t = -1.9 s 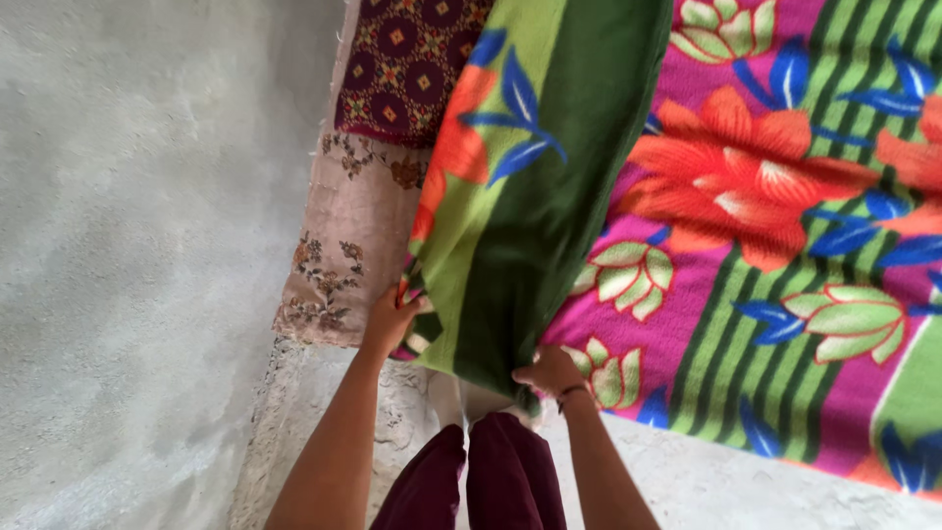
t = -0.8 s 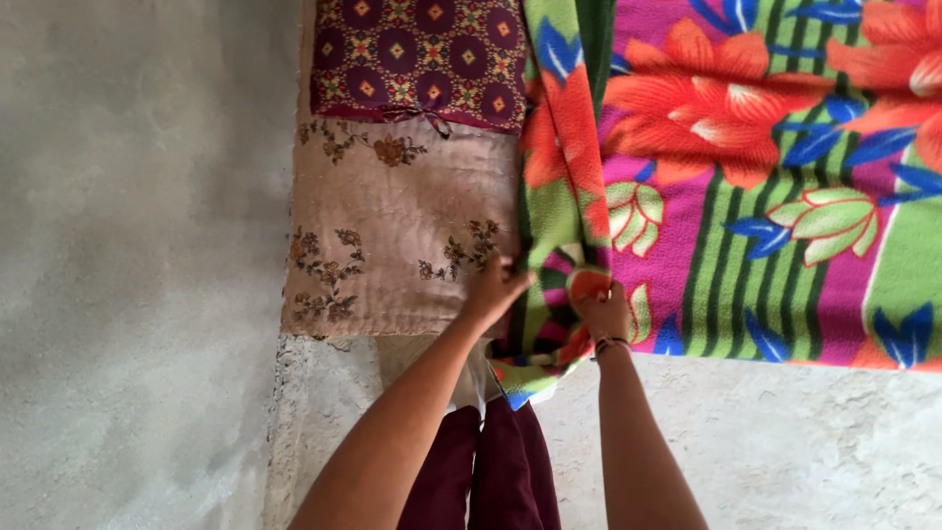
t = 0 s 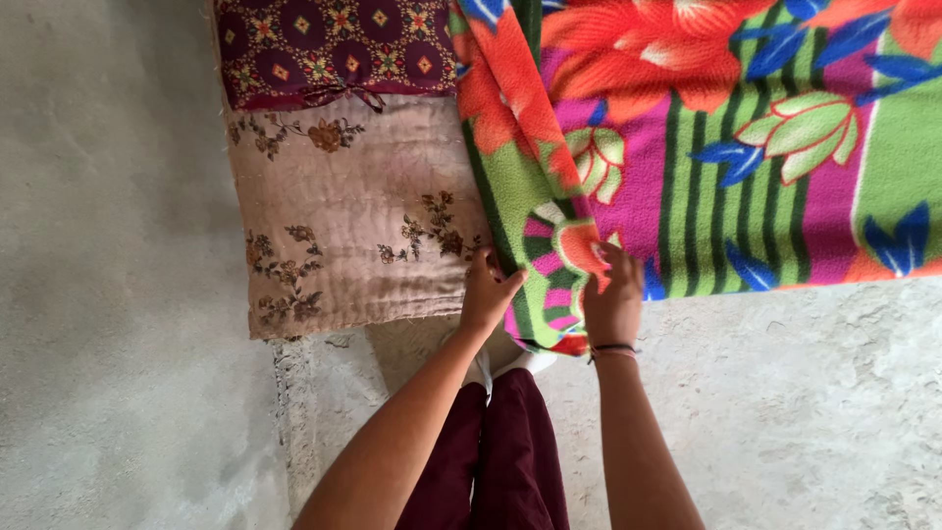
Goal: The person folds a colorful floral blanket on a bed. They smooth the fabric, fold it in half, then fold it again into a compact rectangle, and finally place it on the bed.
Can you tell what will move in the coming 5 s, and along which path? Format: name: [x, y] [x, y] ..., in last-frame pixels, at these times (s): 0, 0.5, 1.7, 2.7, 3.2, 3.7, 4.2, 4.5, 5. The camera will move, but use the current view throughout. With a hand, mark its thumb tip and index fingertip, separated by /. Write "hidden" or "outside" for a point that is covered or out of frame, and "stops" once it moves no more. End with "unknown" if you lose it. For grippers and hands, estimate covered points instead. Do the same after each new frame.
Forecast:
colorful floral blanket: [706, 125] [754, 120] [726, 31] [745, 24] [789, 50] [833, 55] [845, 20] [832, 8] outside
left hand: [528, 273]/[501, 249] [622, 287]/[625, 260] outside outside outside outside outside outside outside
right hand: [593, 277]/[603, 248] [615, 237]/[621, 239] [589, 74]/[599, 53] [681, 71]/[689, 86] [713, 182]/[705, 195] [751, 222]/[765, 238] [804, 247]/[820, 246] [792, 100]/[811, 86] outside

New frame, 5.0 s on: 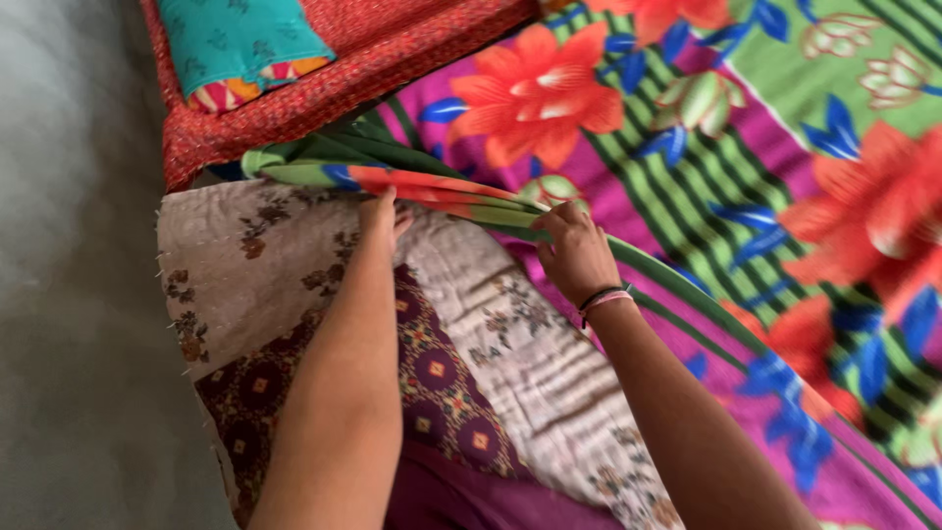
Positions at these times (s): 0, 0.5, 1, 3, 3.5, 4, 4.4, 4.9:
colorful floral blanket: [721, 213] [703, 213] [706, 214] [701, 194] [658, 198] [689, 211] [746, 210] [792, 237]
left hand: [394, 187]/[393, 191] [466, 50]/[428, 9] [461, 102]/[426, 105] [466, 18]/[465, 8] unknown
right hand: [541, 245]/[536, 225] [559, 182]/[563, 186] [592, 200]/[594, 199] [601, 120]/[608, 126] [597, 67]/[589, 61] [644, 154]/[656, 170] [667, 220]/[656, 237] [765, 354]/[768, 357]

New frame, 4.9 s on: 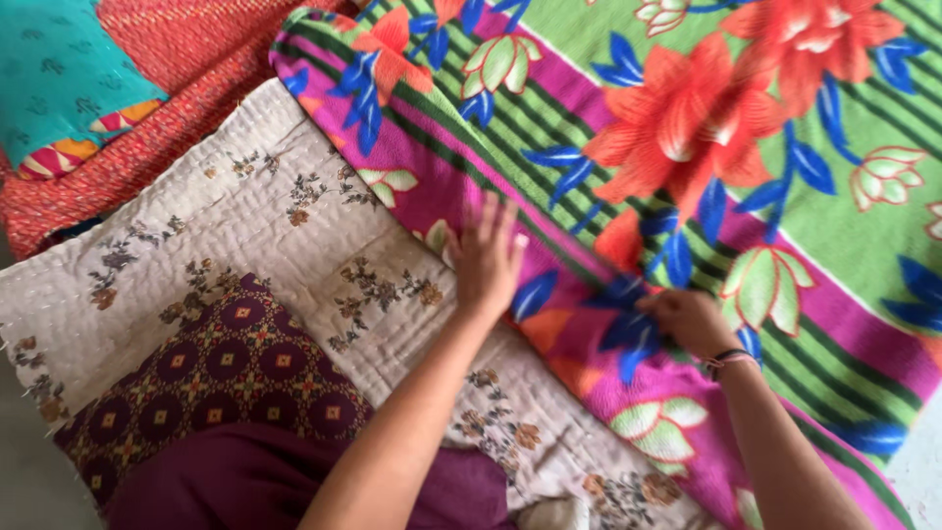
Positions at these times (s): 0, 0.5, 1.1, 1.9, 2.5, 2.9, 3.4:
colorful floral blanket: [640, 199] [610, 165] [618, 161] [591, 176] [587, 224] [616, 268] [616, 268]
left hand: [520, 237]/[505, 203] [591, 305]/[580, 266] [635, 320]/[613, 279] [613, 204]/[594, 176] [602, 232]/[588, 200] [657, 335]/[645, 299] [676, 407]/[663, 370]
right hand: [640, 298]/[646, 301] [748, 397]/[766, 359] [871, 400]/[868, 389] [675, 229]/[689, 201] [688, 258]/[707, 233] [708, 292]/[729, 273] [749, 347]/[758, 315]

